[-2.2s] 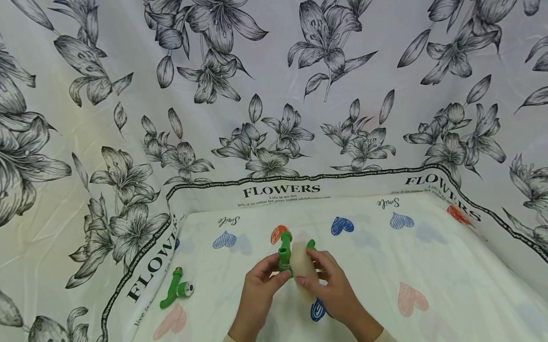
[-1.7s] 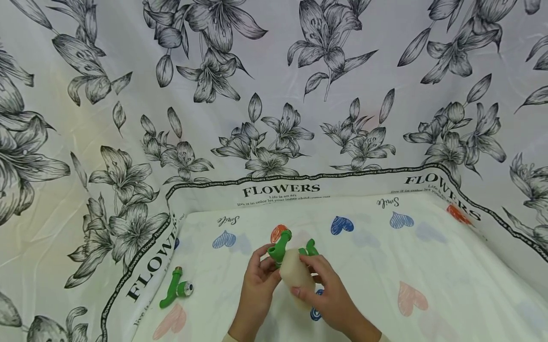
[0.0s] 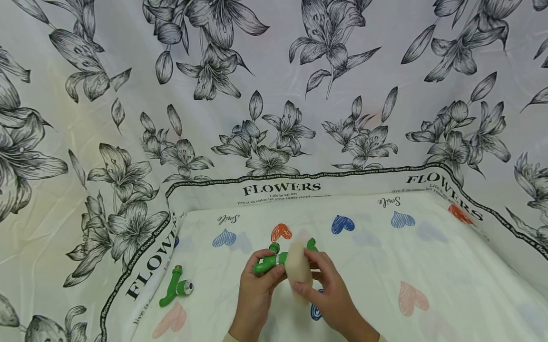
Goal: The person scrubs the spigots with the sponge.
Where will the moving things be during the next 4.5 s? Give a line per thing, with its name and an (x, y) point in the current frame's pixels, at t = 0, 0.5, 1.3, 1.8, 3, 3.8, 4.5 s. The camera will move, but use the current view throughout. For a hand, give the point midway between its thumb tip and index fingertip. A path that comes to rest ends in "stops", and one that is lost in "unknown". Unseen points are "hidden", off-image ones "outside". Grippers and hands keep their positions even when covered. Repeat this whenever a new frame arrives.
beige sponge: (298, 268) (295, 271) (304, 265) (297, 270) (297, 269) (313, 275) (326, 278)
green spigot: (270, 261) (268, 261) (274, 262) (271, 260) (270, 261) (216, 241) (210, 258)
left hand: (274, 261) (272, 261) (277, 263) (274, 260) (272, 259) (212, 244) (203, 264)
right hand: (291, 266) (288, 269) (297, 260) (291, 269) (289, 267) (306, 271) (319, 274)

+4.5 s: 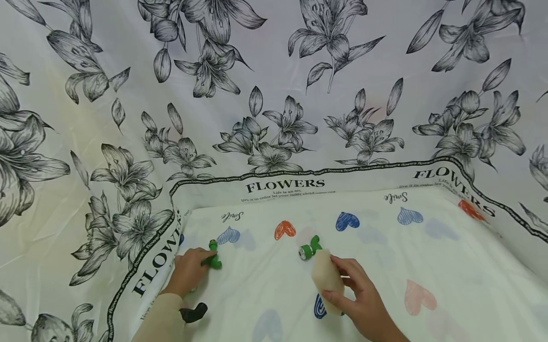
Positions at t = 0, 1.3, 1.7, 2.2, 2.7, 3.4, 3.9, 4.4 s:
beige sponge: (327, 277) (365, 271) (364, 272) (348, 268) (312, 271) (321, 260) (318, 265) (305, 278)
green spigot: (311, 248) (311, 248) (318, 250) (310, 248) (302, 241) (299, 264) (299, 261) (298, 246)
left hand: (206, 261) (302, 236) (303, 250) (297, 237) (290, 234) (295, 244) (294, 242) (290, 241)
right hand: (321, 274) (359, 266) (359, 266) (342, 263) (305, 270) (313, 254) (309, 260) (296, 279)

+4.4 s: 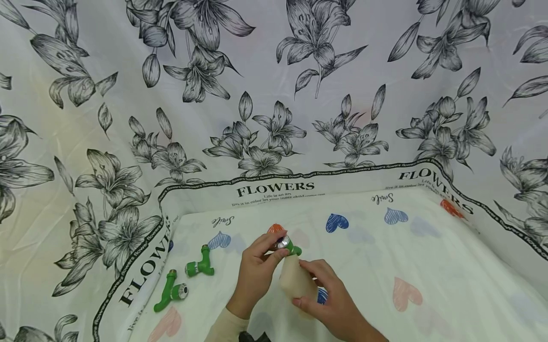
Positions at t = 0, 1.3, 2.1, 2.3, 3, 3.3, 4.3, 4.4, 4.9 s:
beige sponge: (297, 279) (315, 263) (300, 277) (300, 278) (306, 270) (316, 262) (300, 279) (303, 278) (307, 274)
green spigot: (290, 247) (293, 266) (289, 249) (289, 249) (288, 260) (295, 267) (287, 252) (286, 253) (288, 256)
left hand: (282, 243) (287, 249) (281, 244) (282, 244) (283, 247) (287, 251) (276, 246) (274, 248) (274, 255)
right hand: (289, 281) (306, 258) (293, 275) (291, 279) (298, 267) (308, 257) (294, 279) (296, 278) (300, 273)

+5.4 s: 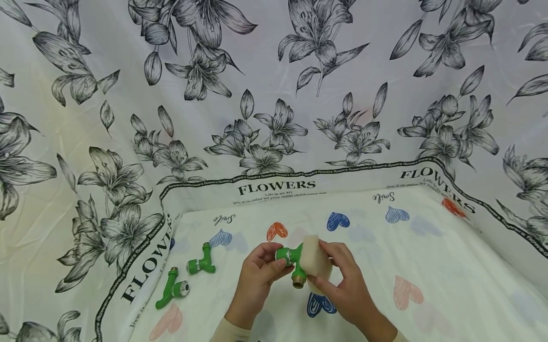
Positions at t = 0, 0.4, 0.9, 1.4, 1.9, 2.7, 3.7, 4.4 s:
beige sponge: (315, 260) (321, 252) (312, 260) (303, 272) (301, 275) (314, 261) (308, 264) (298, 268)
green spigot: (294, 259) (297, 261) (291, 257) (287, 253) (285, 251) (293, 259) (289, 257) (297, 241)
left hand: (279, 254) (281, 256) (276, 254) (272, 252) (271, 252) (278, 255) (277, 253) (288, 268)
right hand: (309, 258) (315, 251) (305, 259) (295, 271) (294, 274) (308, 258) (300, 263) (292, 269)

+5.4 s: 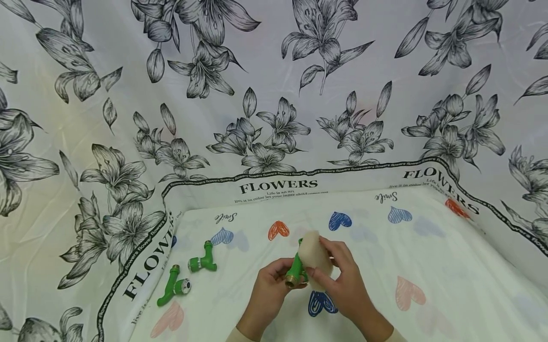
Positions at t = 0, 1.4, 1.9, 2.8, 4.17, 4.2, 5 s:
beige sponge: (315, 257) (299, 273) (306, 263) (316, 255) (307, 264) stops
green spigot: (295, 267) (295, 243) (286, 269) (294, 264) (286, 248) stops
left hand: (298, 271) (289, 263) (292, 267) (296, 267) (288, 260) (288, 261) (292, 258)
right hand: (308, 253) (292, 274) (297, 262) (309, 250) (298, 260) stops

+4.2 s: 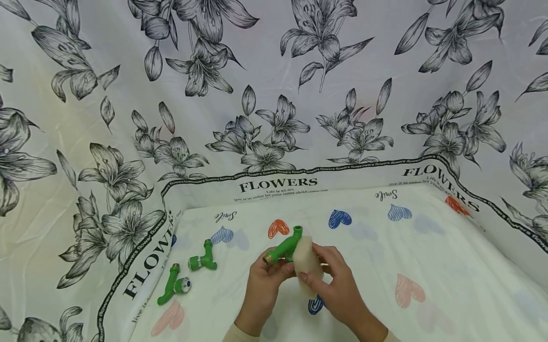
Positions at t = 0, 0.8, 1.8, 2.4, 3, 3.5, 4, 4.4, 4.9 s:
beige sponge: (307, 262) (309, 264) (306, 269) (307, 266) (301, 270) (304, 268) (307, 263) (299, 269) (300, 270)
right hand: (298, 258) (299, 257) (295, 262) (297, 259) (292, 267) (294, 263) (298, 256) (292, 266) (291, 268)

